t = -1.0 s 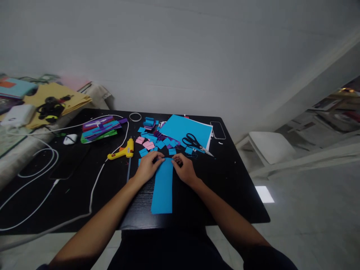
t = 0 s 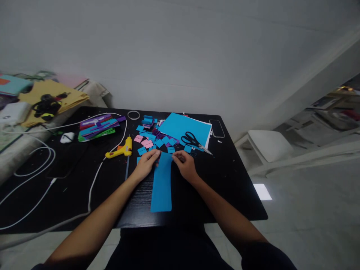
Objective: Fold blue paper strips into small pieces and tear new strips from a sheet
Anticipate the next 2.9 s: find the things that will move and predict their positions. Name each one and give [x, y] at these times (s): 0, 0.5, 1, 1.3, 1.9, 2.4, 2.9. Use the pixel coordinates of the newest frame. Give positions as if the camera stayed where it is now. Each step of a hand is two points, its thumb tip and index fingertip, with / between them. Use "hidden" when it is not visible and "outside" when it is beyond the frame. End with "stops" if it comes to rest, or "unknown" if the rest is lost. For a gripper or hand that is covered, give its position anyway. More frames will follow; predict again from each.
stack of blue paper strips: [162, 182] [162, 185] [161, 185] [157, 185] [154, 181] stops
left hand: [162, 151]/[163, 157] [166, 156]/[168, 158] [168, 160]/[170, 159] [169, 161]/[169, 161] [171, 163]/[166, 164] stops
right hand: [173, 156]/[172, 156] [172, 156]/[172, 157] [172, 156]/[173, 156] [172, 157]/[172, 157] [172, 157]/[170, 157] [168, 161]/[169, 159] [168, 162]/[168, 160]

